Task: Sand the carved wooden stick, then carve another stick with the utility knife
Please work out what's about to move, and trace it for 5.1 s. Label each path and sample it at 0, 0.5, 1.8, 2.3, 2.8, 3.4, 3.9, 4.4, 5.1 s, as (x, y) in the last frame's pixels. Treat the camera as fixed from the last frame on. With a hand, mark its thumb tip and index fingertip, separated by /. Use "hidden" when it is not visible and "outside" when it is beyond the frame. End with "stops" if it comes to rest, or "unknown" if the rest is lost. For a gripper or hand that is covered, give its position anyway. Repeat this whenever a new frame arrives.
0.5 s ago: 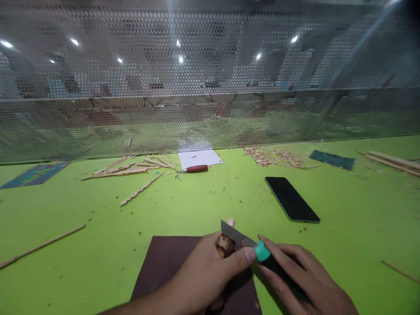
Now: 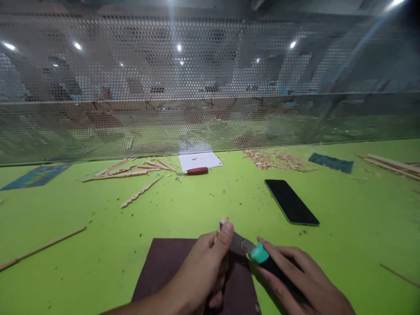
short carved wooden stick: (219, 249) (216, 243) (215, 242) (213, 237) (216, 244) (216, 243) (216, 238) (218, 236) (216, 234)
black and teal utility knife: hidden (269, 249) (249, 240) (256, 217) (252, 238) (250, 239) (260, 207) (257, 220) (250, 227)
left hand: (235, 222)/(230, 251) (242, 229)/(230, 249) (249, 237)/(236, 221) (236, 226)/(237, 232) (246, 240)/(227, 213) (242, 235)/(239, 225) (236, 226)/(232, 227) (241, 226)/(237, 216) (242, 225)/(242, 233)

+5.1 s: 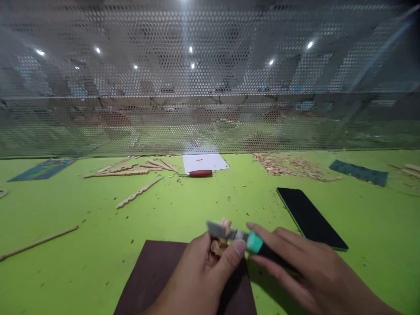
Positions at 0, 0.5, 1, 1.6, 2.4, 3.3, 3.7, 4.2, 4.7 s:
short carved wooden stick: (216, 251) (216, 253) (214, 260) (215, 253) (214, 252) (214, 252) (215, 251) (215, 254) (213, 247)
black and teal utility knife: (258, 246) (266, 224) (258, 255) (263, 239) (266, 232) (259, 242) (268, 219) (262, 248) (256, 244)
left hand: (248, 244)/(247, 252) (239, 242)/(241, 255) (254, 262)/(255, 254) (250, 249)/(256, 253) (245, 243)/(248, 264) (246, 240)/(253, 253) (241, 244)/(229, 264) (250, 248)/(259, 256) (244, 235)/(234, 264)
right hand: (266, 250)/(249, 222) (268, 234)/(253, 212) (265, 270)/(243, 242) (266, 247)/(250, 221) (269, 244)/(254, 215) (265, 258)/(248, 226) (270, 229)/(257, 206) (266, 260)/(246, 227) (261, 263)/(243, 232)

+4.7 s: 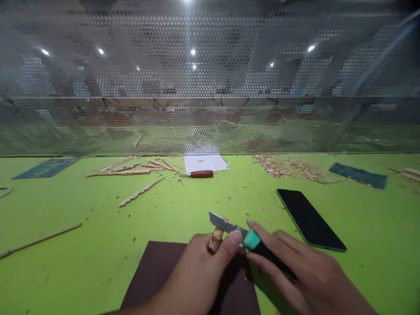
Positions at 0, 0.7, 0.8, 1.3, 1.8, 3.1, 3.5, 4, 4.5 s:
short carved wooden stick: (214, 245) (212, 240) (213, 243) (215, 245) (215, 245) (219, 252) stops
black and teal utility knife: (256, 243) (262, 223) (263, 224) (260, 239) (267, 229) (269, 245) (271, 236) (268, 250) (275, 238)
left hand: (245, 234)/(234, 262) (230, 234)/(228, 223) (228, 235)/(225, 223) (238, 236)/(238, 241) (238, 238)/(236, 252) (245, 243)/(240, 256) (245, 241)/(235, 258) (247, 244)/(241, 255) (246, 239)/(236, 262)
right hand: (260, 262)/(244, 231) (264, 230)/(250, 211) (265, 232)/(250, 211) (263, 249)/(245, 220) (269, 241)/(256, 210) (277, 257)/(256, 224) (275, 252)/(260, 219) (277, 263)/(255, 230) (280, 260)/(264, 221)

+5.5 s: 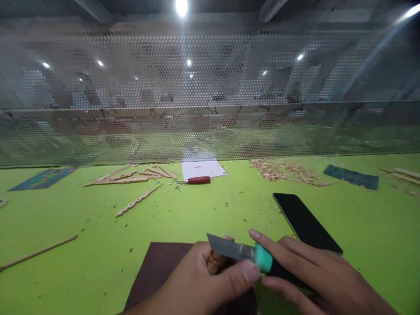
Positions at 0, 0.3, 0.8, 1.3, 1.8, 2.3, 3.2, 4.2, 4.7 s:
short carved wooden stick: (214, 265) (214, 265) (213, 265) (214, 263) (217, 242) (212, 246) (211, 257) (210, 254) (211, 253)
black and teal utility knife: (266, 262) (268, 256) (261, 263) (262, 258) (264, 241) (256, 243) (251, 258) (252, 250) (249, 256)
left hand: (262, 268)/(268, 272) (258, 261)/(270, 272) (255, 263)/(251, 270) (248, 248)/(232, 282) (231, 237)/(240, 244) (233, 241)/(233, 245) (244, 255)/(236, 226) (240, 246)/(248, 240) (240, 242)/(243, 247)
right hand: (273, 275)/(250, 233) (274, 271)/(253, 231) (268, 280)/(247, 239) (267, 276)/(249, 234) (267, 251)/(249, 227) (258, 251)/(240, 240) (253, 270)/(233, 248) (257, 261)/(238, 236) (255, 269)/(235, 240)

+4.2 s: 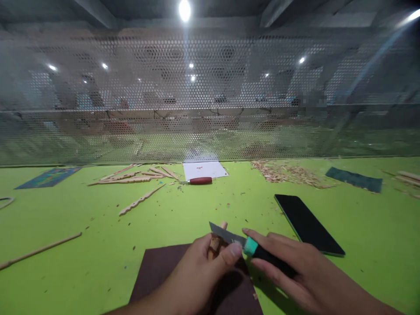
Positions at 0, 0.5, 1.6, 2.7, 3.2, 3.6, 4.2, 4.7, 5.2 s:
short carved wooden stick: (212, 252) (213, 251) (212, 256) (215, 255) (216, 253) (215, 256) (218, 264) (217, 263) (218, 258)
black and teal utility knife: (254, 249) (251, 255) (254, 257) (255, 262) (263, 236) (257, 249) (258, 267) (256, 264) (258, 259)
left hand: (241, 244)/(250, 240) (242, 240)/(245, 247) (250, 259)/(230, 248) (254, 251)/(244, 243) (248, 250)/(244, 245) (252, 263)/(247, 245) (260, 273)/(250, 258) (257, 266)/(251, 259) (253, 251)/(247, 260)
right hand: (259, 260)/(240, 235) (256, 268)/(237, 239) (260, 270)/(238, 241) (260, 280)/(243, 244) (269, 250)/(254, 218) (260, 261)/(239, 232) (262, 283)/(234, 246) (264, 280)/(240, 244) (266, 277)/(246, 240)

